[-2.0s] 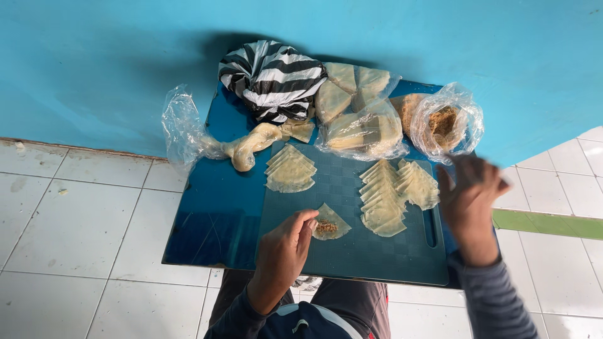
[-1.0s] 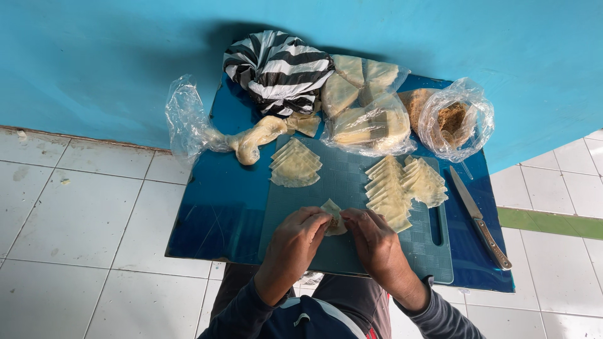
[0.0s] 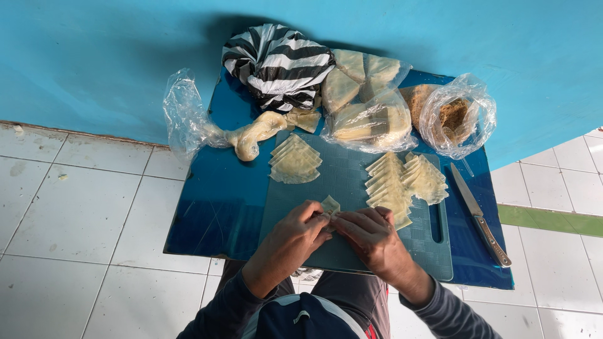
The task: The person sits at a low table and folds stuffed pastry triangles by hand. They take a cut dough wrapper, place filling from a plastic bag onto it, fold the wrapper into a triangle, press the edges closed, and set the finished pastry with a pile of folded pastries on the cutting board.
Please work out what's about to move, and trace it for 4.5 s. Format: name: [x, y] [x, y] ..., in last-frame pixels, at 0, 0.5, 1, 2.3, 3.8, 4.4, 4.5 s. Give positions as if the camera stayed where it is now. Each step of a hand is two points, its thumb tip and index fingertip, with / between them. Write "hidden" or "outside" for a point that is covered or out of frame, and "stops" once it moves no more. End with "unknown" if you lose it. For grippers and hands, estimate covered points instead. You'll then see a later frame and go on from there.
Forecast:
triangular dough wrapper: [330, 211] [329, 211] [330, 211] [330, 206] [331, 197] [330, 188] [331, 189]
left hand: [329, 239]/[327, 221] [327, 227]/[326, 216] [326, 210]/[320, 200] [326, 208]/[317, 203] [316, 197]/[316, 181] stops
right hand: [341, 242]/[335, 218] [338, 226]/[336, 216] [336, 211]/[336, 204] [331, 216]/[332, 205] [356, 214]/[347, 187] [334, 190]/[334, 186] [336, 194]/[337, 189]

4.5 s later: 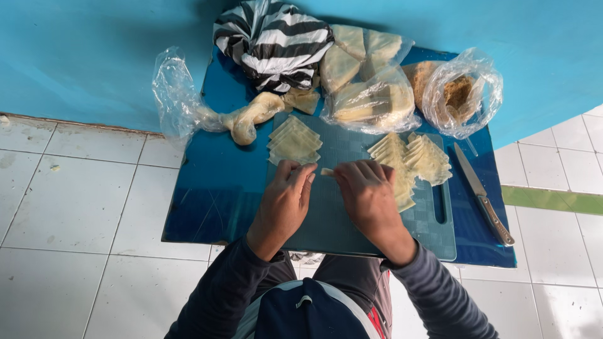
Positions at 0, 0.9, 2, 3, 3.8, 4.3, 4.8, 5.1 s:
triangular dough wrapper: [294, 153] [294, 153] [291, 143] [340, 203] stops
clear plastic spoon: [465, 137] [465, 137] [465, 137] [465, 137] [464, 110] [452, 111] [458, 106] [457, 112]
left hand: [313, 178]/[313, 163] [284, 172]/[284, 158] [281, 157]/[278, 148] [328, 204]/[320, 185] [318, 205]/[312, 196] stops
right hand: [336, 178]/[336, 173] [347, 286]/[340, 272] [301, 140]/[304, 141] [394, 203]/[396, 197] [462, 118]/[467, 115] [451, 115]/[453, 113] [460, 111]/[462, 111] [457, 113]/[460, 112]

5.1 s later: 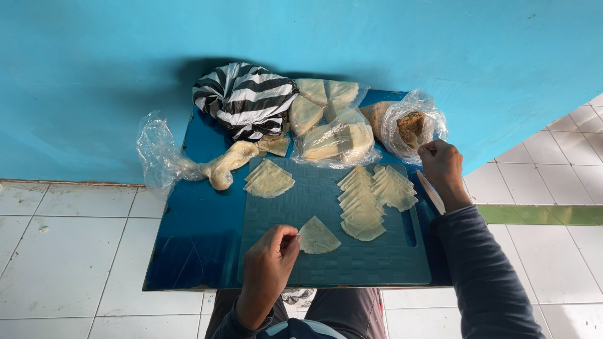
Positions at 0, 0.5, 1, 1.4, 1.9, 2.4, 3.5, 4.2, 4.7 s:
clear plastic spoon: [417, 144] [394, 179] [337, 238] [337, 244] [339, 240] [423, 151] [420, 165] stops
left hand: [299, 238]/[295, 234] [300, 237]/[294, 233] [301, 237]/[296, 232] [301, 239]/[297, 234] [302, 240]/[298, 236] [303, 239]/[300, 236] [315, 248]/[314, 235] [319, 261]/[316, 246] [317, 252]/[313, 241]
right hand: [419, 145]/[422, 143] [410, 194]/[405, 190] [349, 246]/[345, 237] [357, 259]/[349, 240] [357, 249]/[350, 234] [431, 155]/[433, 145] [334, 252]/[329, 238] [328, 262]/[322, 244] [326, 244]/[324, 235]

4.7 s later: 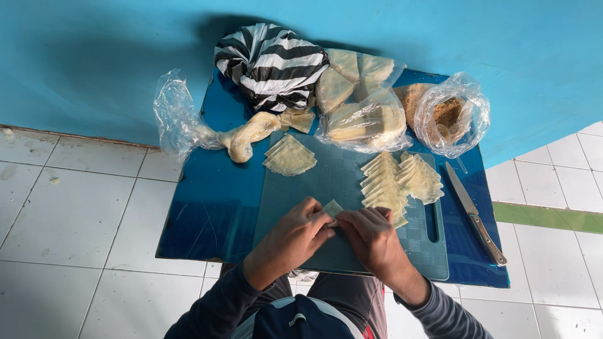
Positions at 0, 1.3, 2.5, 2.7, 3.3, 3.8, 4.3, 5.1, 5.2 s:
triangular dough wrapper: [333, 214] [334, 211] [329, 197] [330, 206] [334, 193] [338, 243] hidden hidden hidden
left hand: [331, 234]/[328, 222] [331, 219]/[324, 211] [319, 194]/[318, 186] [313, 189]/[313, 180] [311, 190]/[312, 182] [308, 189]/[308, 181] [307, 187]/[306, 178] [275, 175]/[264, 168] [276, 171]/[265, 167]
right hand: [341, 226]/[340, 218] [337, 222]/[335, 215] [326, 213]/[335, 183] [326, 234]/[337, 197] [349, 210]/[345, 184] [353, 253]/[349, 240] [332, 262]/[330, 254] [294, 184]/[291, 170] [285, 179]/[287, 166]

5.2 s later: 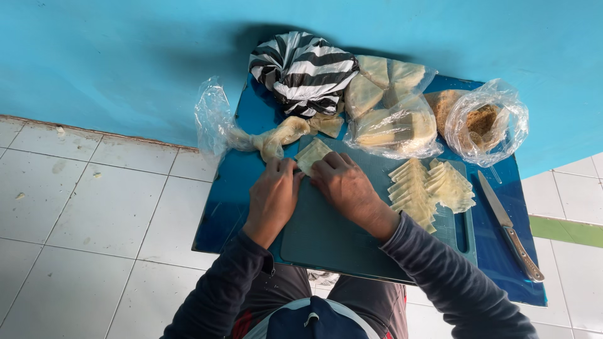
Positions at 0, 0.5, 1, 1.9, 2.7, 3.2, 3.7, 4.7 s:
triangular dough wrapper: [313, 161] [316, 157] [328, 151] [357, 145] [354, 233] stops
clear plastic spoon: [488, 163] [488, 163] [488, 163] [488, 163] [488, 163] [483, 155] [486, 137] [401, 221]
left hand: [303, 174]/[292, 170] [303, 170]/[296, 158] [308, 172]/[303, 162] [300, 176]/[300, 162] [348, 232]/[340, 210] [335, 231]/[335, 220] [335, 231]/[333, 222] [334, 227]/[329, 220]
right hand: [311, 182]/[314, 169] [319, 165]/[321, 161] [335, 147]/[332, 144] [374, 142]/[371, 139] [400, 244]/[403, 238] [475, 159]/[482, 152] [490, 138]/[493, 141] [420, 235]/[414, 229]

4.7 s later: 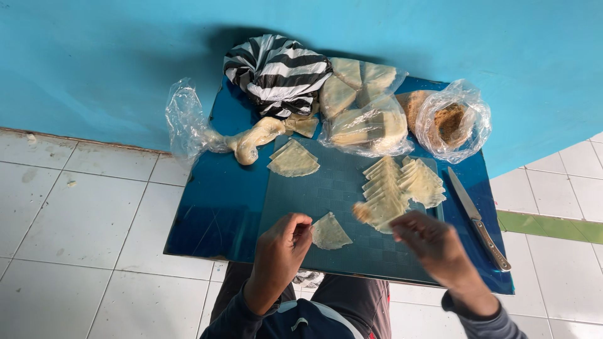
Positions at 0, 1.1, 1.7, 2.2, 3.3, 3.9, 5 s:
clear plastic spoon: [377, 219] [401, 224] [465, 165] stops
left hand: [313, 228]/[308, 221] [313, 227]/[312, 219] [315, 240]/[319, 228] [319, 234]/[321, 225] [329, 242]/[330, 229] [333, 253]/[332, 240] [332, 228]/[327, 222]
right hand: [396, 233]/[391, 227] [424, 235]/[422, 228] [383, 248]/[381, 236] [355, 252]/[352, 238] [348, 247]/[343, 236] [340, 257]/[336, 238] [342, 241]/[337, 231]

